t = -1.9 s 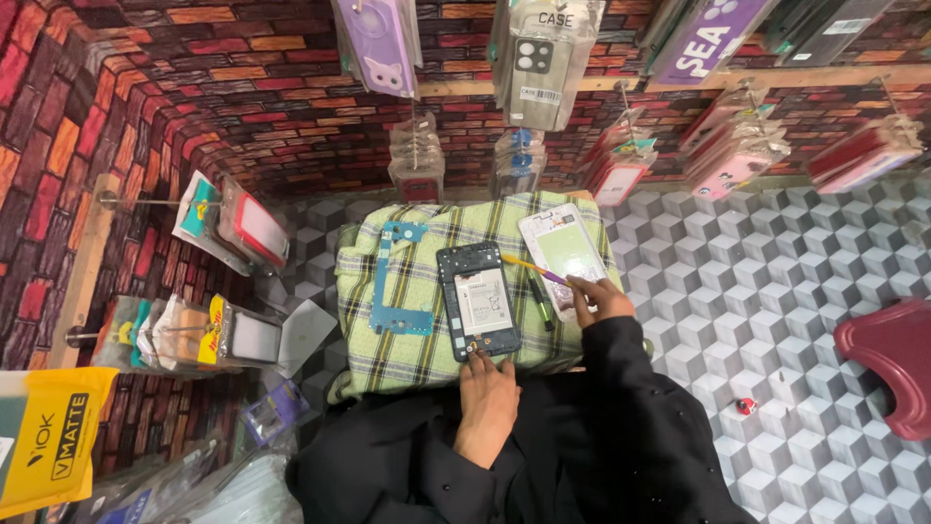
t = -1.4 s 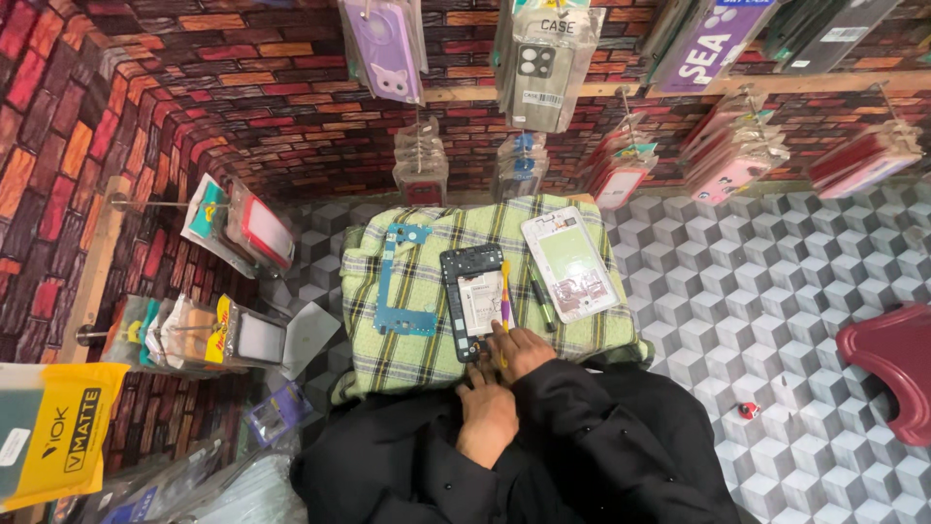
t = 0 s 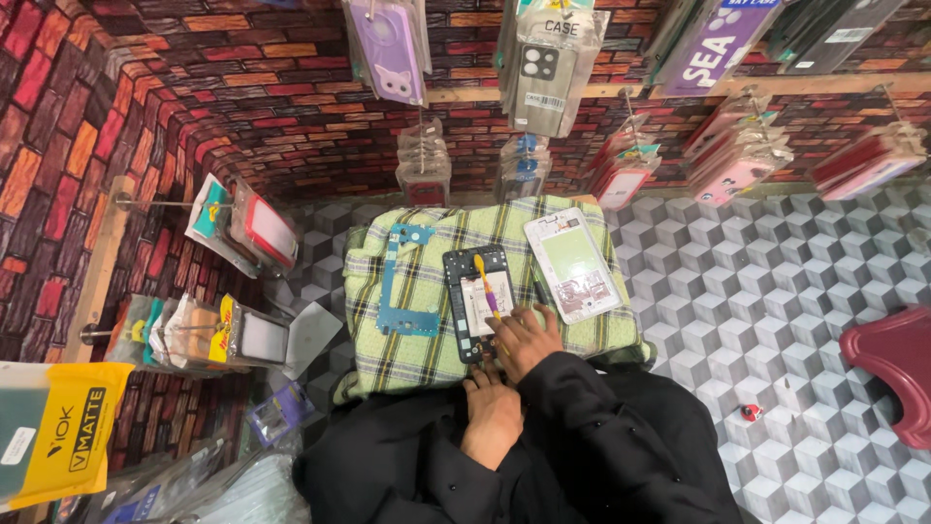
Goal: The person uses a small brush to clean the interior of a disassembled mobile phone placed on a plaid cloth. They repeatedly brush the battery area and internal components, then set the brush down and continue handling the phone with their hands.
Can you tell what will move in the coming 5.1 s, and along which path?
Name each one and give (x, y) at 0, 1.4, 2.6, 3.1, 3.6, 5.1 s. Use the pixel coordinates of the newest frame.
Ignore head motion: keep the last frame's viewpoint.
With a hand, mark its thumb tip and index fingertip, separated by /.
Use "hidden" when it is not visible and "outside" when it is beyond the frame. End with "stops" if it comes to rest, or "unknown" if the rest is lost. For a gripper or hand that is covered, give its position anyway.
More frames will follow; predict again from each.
right hand: (498, 342)/(491, 316) (513, 333)/(507, 299) (501, 336)/(494, 303) (505, 325)/(497, 293) (510, 327)/(499, 293) (488, 352)/(490, 336)

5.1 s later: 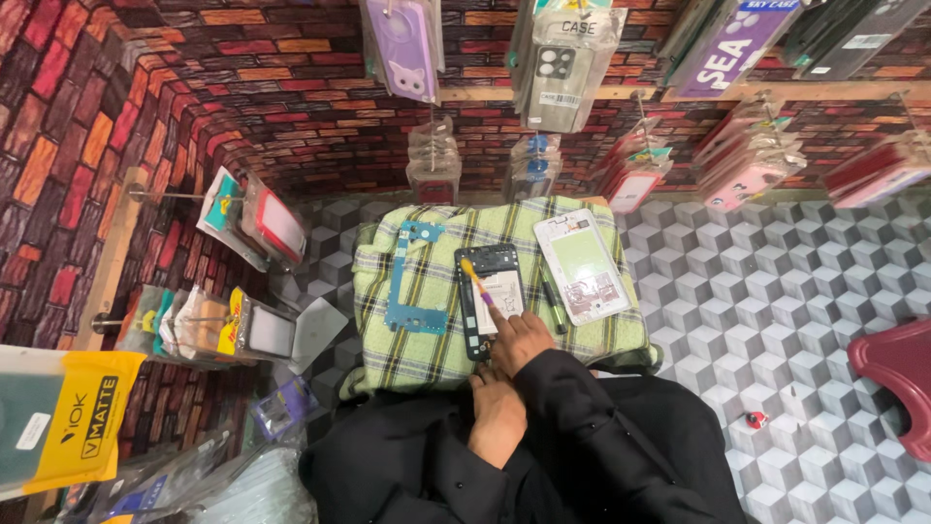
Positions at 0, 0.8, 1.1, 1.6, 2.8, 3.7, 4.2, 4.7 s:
yellow and purple toothbrush: (486, 298) (498, 301) (535, 303) (533, 312) (551, 310) (545, 349) (545, 353) (514, 362)
left hand: (518, 407)/(504, 368) (505, 397)/(495, 377) (513, 400)/(495, 374) (516, 400)/(494, 374) (515, 378)/(506, 333) (520, 387)/(507, 337) (523, 393)/(507, 346) (518, 400)/(511, 366)
right hand: (496, 351)/(498, 335) (512, 351)/(508, 310) (548, 352)/(549, 311) (569, 350)/(555, 322) (560, 342)/(560, 322) (553, 390)/(551, 361) (553, 395)/(549, 363) (550, 387)/(529, 361)

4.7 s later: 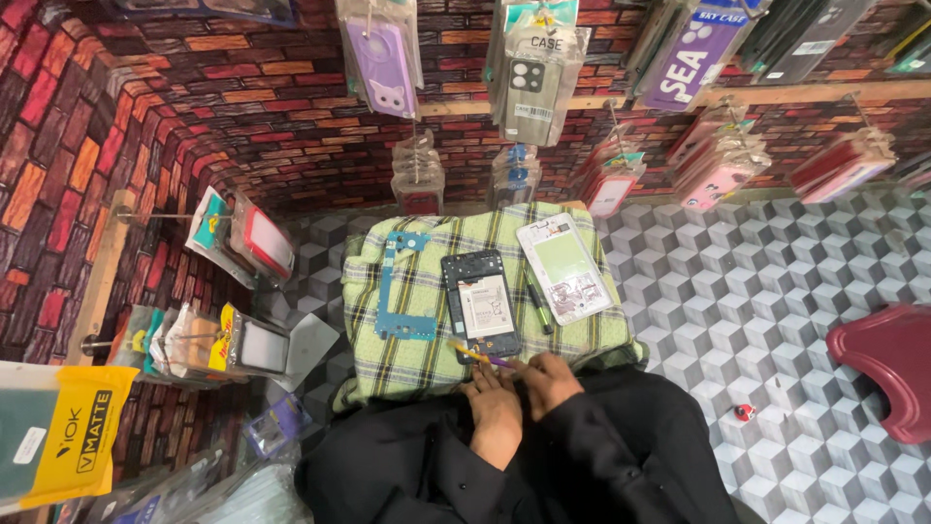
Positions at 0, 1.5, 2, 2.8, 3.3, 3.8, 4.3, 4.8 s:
yellow and purple toothbrush: (499, 362) (505, 401) (514, 409) (520, 407) (514, 407) (520, 404) (529, 399) (520, 328)
left hand: (507, 402)/(499, 369) (494, 394)/(467, 356) (475, 394)/(465, 353) (489, 404)/(466, 357) stops
right hand: (535, 385)/(513, 361) (512, 431)/(519, 399) (517, 438)/(524, 403) (516, 440)/(525, 404) (518, 436)/(525, 403) (519, 432)/(525, 403) (521, 423)/(527, 397) (533, 364)/(535, 341)

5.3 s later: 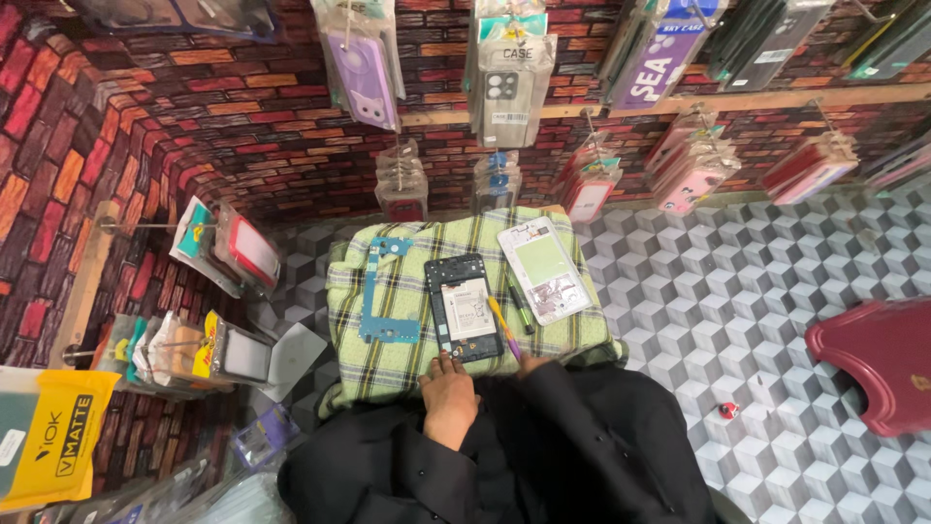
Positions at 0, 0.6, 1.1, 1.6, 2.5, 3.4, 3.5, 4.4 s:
yellow and purple toothbrush: (512, 344) (498, 303) (480, 306) (462, 305) (469, 317) (476, 279) (472, 278) (466, 278)
right hand: (509, 338)/(510, 316) (489, 334)/(490, 313) (489, 334)/(492, 313) (474, 344)/(473, 320) (493, 347)/(484, 317) (507, 294)/(490, 279) (496, 290)/(486, 279) (503, 291)/(481, 271)

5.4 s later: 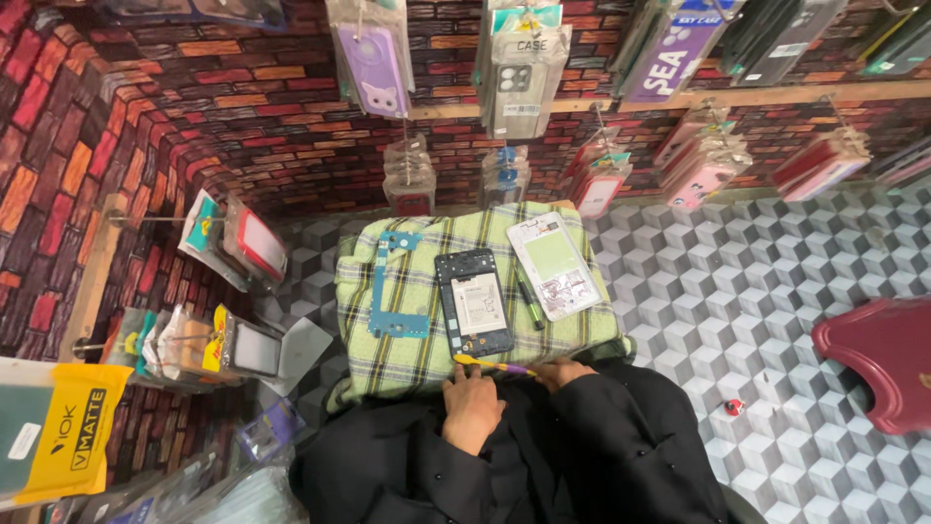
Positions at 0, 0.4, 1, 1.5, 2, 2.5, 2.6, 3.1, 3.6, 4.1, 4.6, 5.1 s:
yellow and purple toothbrush: (511, 368) (555, 354) (564, 350) (563, 352) (542, 350) (507, 356) (531, 351) (510, 356) (565, 354) (560, 316) (534, 304) (535, 361)
left hand: (504, 407)/(485, 386) (500, 405)/(478, 382) (506, 407)/(484, 385) (505, 408)/(485, 387) (510, 419)/(487, 395) (521, 423)/(502, 413) (519, 420)/(500, 413) (517, 421)/(499, 412) (512, 399)/(493, 376) (511, 406)/(494, 375) stops
right hand: (541, 381)/(530, 365) (582, 362)/(573, 350) (587, 359)/(579, 346) (588, 357)/(580, 344) (573, 354)/(558, 340) (546, 365)/(524, 347) (558, 356)/(545, 341) (535, 360)/(523, 347) (591, 359)/(585, 345) (584, 325)/(578, 314) (552, 330)/(544, 311) (546, 399)/(542, 367)

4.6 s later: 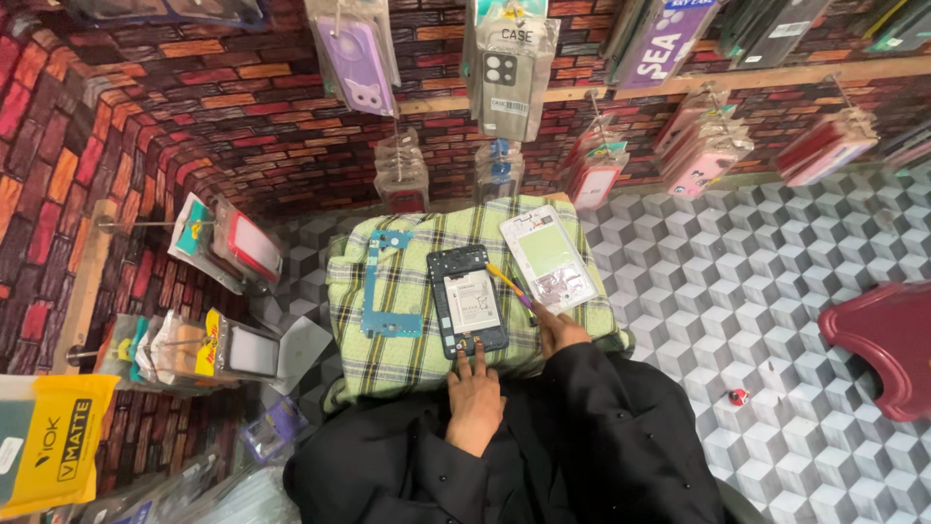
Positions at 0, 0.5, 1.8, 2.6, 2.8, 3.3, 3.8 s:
yellow and purple toothbrush: (524, 298) (527, 355) (511, 297) (499, 302) (464, 307) (465, 305) (492, 290)
right hand: (543, 324)/(534, 305) (539, 393)/(534, 361) (518, 327)/(516, 300) (499, 357)/(511, 307) (466, 351)/(475, 309) (471, 350)/(477, 307) (480, 342)/(495, 293)

